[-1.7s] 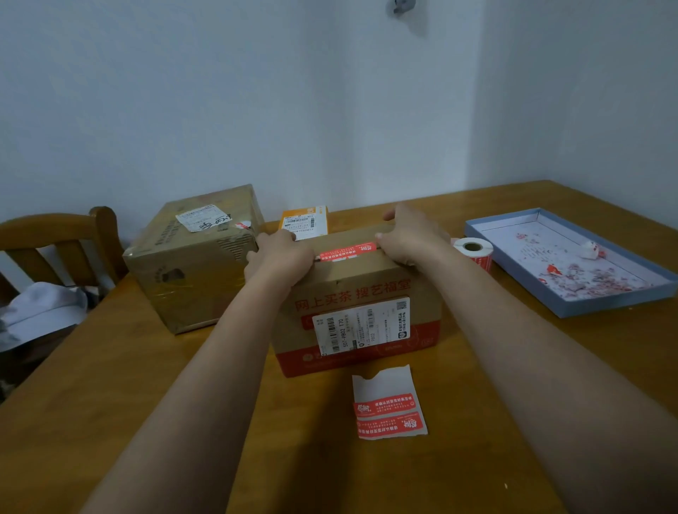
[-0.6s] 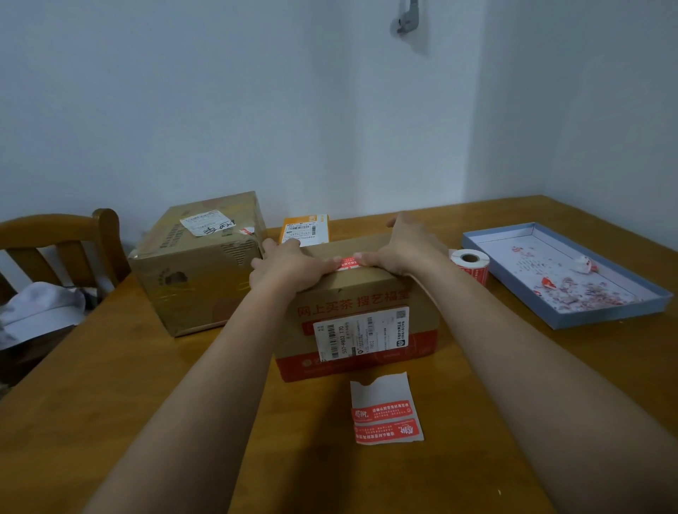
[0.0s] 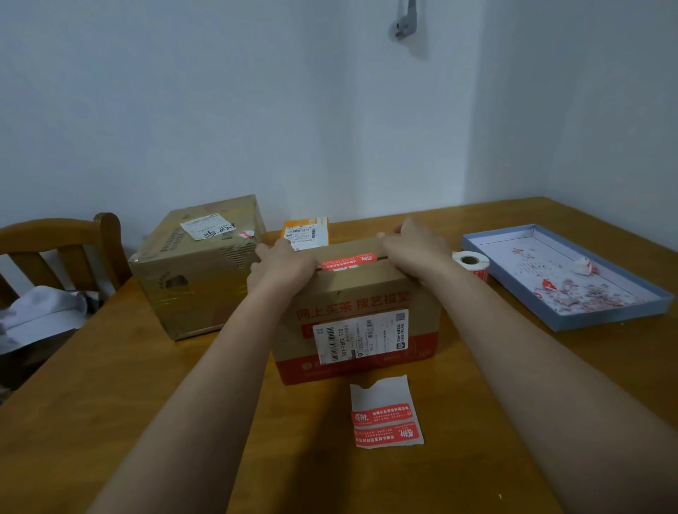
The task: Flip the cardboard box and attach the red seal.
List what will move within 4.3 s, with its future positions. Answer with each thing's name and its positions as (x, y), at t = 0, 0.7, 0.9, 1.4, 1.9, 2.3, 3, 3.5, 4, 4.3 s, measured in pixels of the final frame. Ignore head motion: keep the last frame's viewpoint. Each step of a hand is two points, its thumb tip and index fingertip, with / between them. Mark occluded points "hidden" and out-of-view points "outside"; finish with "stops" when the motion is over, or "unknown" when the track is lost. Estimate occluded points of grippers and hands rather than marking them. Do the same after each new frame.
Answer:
red and brown cardboard box: (356, 315) (356, 315) (356, 315) (356, 315) (352, 293) (352, 298) (359, 314) (367, 325) stops
left hand: (313, 255)/(287, 241) (347, 254)/(282, 241) (337, 262)/(285, 240) (290, 250)/(258, 243) (249, 233)/(267, 263) (248, 214)/(265, 247) (278, 252)/(289, 282) (262, 285)/(256, 284) (329, 335)/(317, 332) (347, 357)/(336, 353)
right hand: (383, 236)/(396, 230) (339, 255)/(392, 225) (351, 259)/(385, 227) (410, 237)/(409, 212) (429, 203)/(428, 235) (418, 241)/(420, 244) (402, 250)/(416, 249) (438, 244)/(435, 244) (401, 363)/(411, 365) (395, 378)/(410, 373)

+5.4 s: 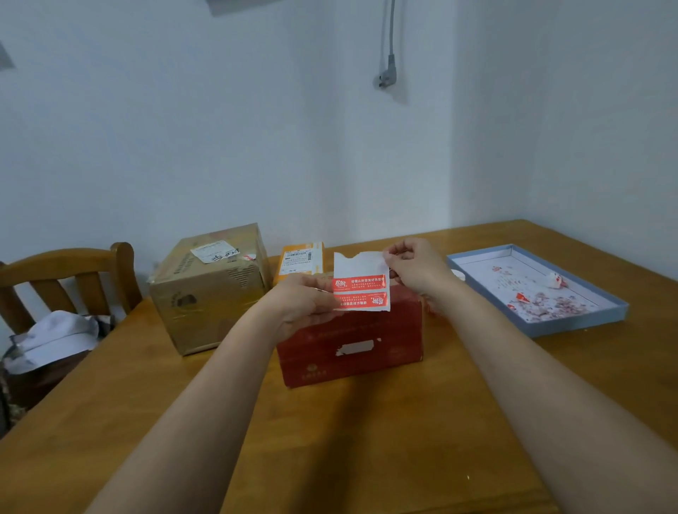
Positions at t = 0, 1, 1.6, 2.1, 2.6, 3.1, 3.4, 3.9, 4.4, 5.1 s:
white sticker backing sheet: (361, 281) (357, 283) (356, 285) (357, 285) (356, 285) (350, 284) stops
left hand: (341, 306)/(341, 297) (343, 284)/(347, 279) (346, 281)/(349, 276) (348, 281)/(351, 278) (350, 281)/(353, 278) (345, 281)/(348, 278) (343, 282)/(346, 279) (342, 282)/(346, 279) (346, 282)/(351, 279) (346, 284)/(351, 281)
right hand: (386, 252)/(384, 255) (340, 270)/(342, 269) (342, 269)/(345, 271) (348, 268)/(348, 273) (347, 267)/(348, 276) (346, 265)/(347, 273) (348, 264)/(346, 274) (349, 262)/(346, 272) (354, 262)/(351, 271) (356, 262)/(353, 271)

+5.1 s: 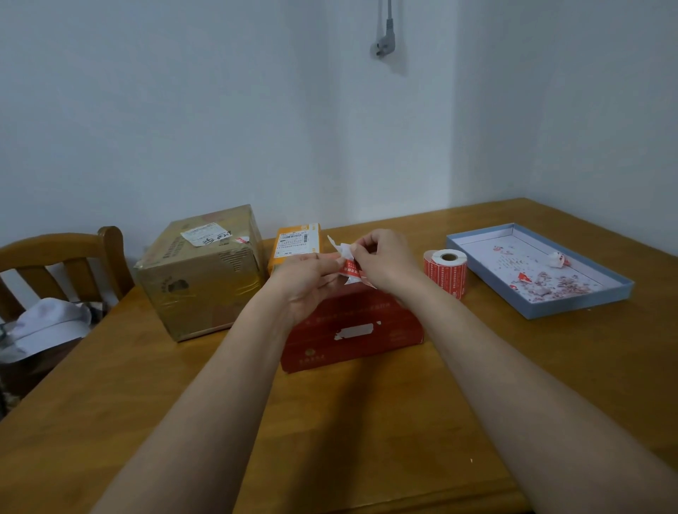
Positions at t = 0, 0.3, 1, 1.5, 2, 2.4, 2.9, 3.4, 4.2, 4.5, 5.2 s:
white sticker backing sheet: (350, 264) (352, 265) (350, 268) (353, 263) (359, 260) (357, 258) (355, 255) (352, 251) stops
left hand: (345, 266)/(351, 263) (345, 258)/(348, 262) (341, 259)/(335, 255) (346, 255)/(344, 258) (351, 255)/(350, 257) (349, 254)/(349, 255) (345, 254)/(345, 254) (341, 256)/(341, 256) (338, 257)/(340, 256) (333, 256)/(336, 256) (329, 258)/(328, 259)
right hand: (356, 242)/(352, 253) (350, 241)/(350, 248) (335, 248)/(341, 249) (347, 246)/(348, 251) (359, 246)/(356, 251) (359, 245)/(357, 251) (358, 244)/(357, 251) (360, 241)/(357, 251) (361, 237)/(357, 245) (365, 236)/(361, 243) (374, 239)/(364, 243)

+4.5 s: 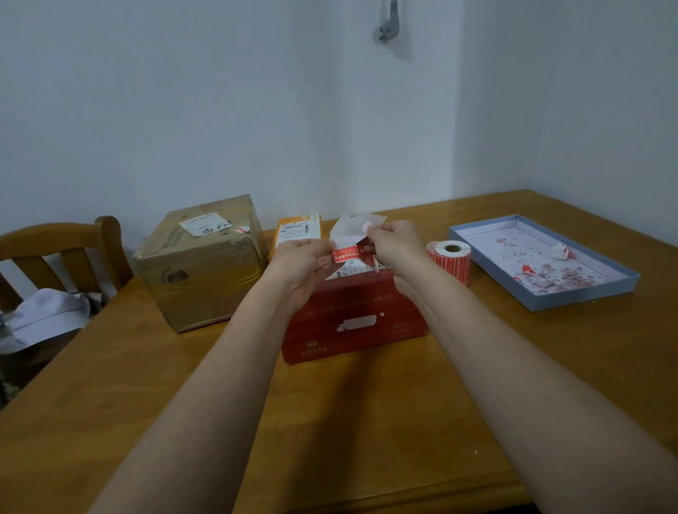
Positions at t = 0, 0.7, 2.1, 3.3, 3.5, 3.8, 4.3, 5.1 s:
white sticker backing sheet: (355, 236) (354, 238) (333, 244) (344, 244) (347, 244) (345, 246) (346, 261) (345, 257)
left hand: (336, 246)/(339, 246) (332, 248)/(331, 250) (326, 243)/(323, 244) (334, 255)/(336, 255) (334, 254)/(335, 255) (333, 255)/(332, 254) (335, 266)/(328, 255) (332, 240)/(333, 249)
right hand: (369, 226)/(364, 233) (378, 229)/(368, 233) (330, 250)/(341, 248) (361, 234)/(367, 256) (364, 234)/(368, 258) (368, 231)/(373, 254) (367, 231)/(370, 245) (361, 236)/(360, 250)

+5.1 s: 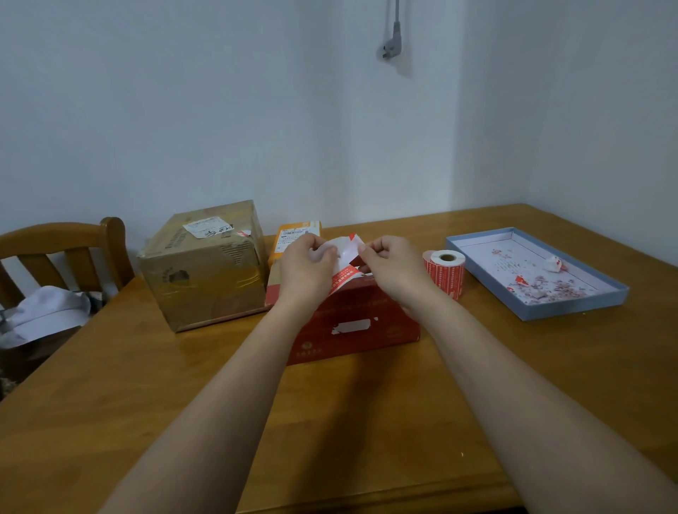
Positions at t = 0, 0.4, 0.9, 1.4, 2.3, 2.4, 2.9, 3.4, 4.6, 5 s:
white sticker backing sheet: (340, 261) (338, 259) (335, 259) (340, 256) (342, 383) (345, 420) stops
red seal sticker: (352, 249) (353, 248) (362, 242) (369, 240) (374, 250) (374, 253) (357, 253) (346, 240) (330, 226) (336, 244)
left hand: (330, 246)/(331, 254) (328, 239)/(327, 245) (326, 241)/(324, 244) (328, 237)/(326, 241) (352, 345)/(360, 342) (349, 359)/(357, 344) (343, 251)/(348, 259) (354, 240)/(347, 249) (329, 230)/(327, 231) (321, 241)/(319, 245)
right hand: (357, 242)/(356, 255) (364, 240)/(356, 254) (377, 234)/(369, 245) (386, 233)/(376, 245) (387, 242)/(381, 249) (386, 244)/(380, 254) (359, 247)/(364, 248) (345, 249)/(342, 245) (335, 226)/(350, 243) (354, 242)/(352, 248)

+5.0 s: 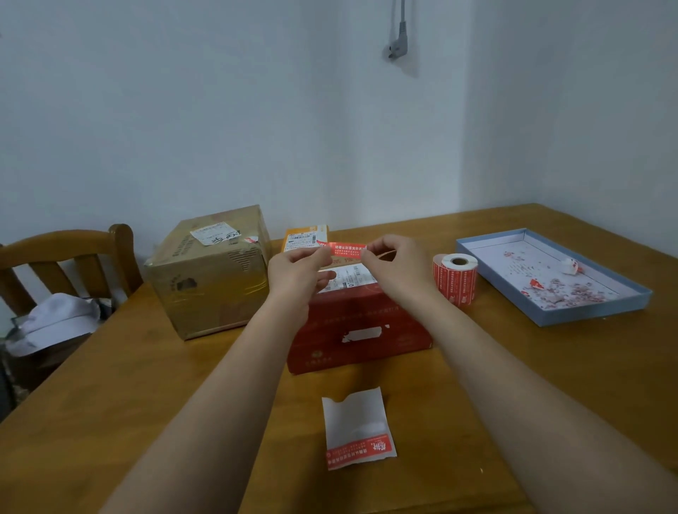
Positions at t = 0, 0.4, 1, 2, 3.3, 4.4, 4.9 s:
red seal sticker: (345, 250) (357, 256) (357, 281) (363, 337) (345, 242) (346, 263) (345, 265)
left hand: (330, 248)/(327, 252) (336, 243)/(325, 252) (346, 290)/(340, 284) (343, 333)/(337, 336) (324, 252)/(317, 248) (329, 265)/(317, 260) (332, 266)/(317, 261)
right hand: (364, 248)/(362, 254) (362, 253)/(363, 259) (375, 267)/(375, 275) (380, 321)/(382, 328) (364, 225)/(369, 235) (359, 248)/(366, 243) (360, 249)/(366, 244)

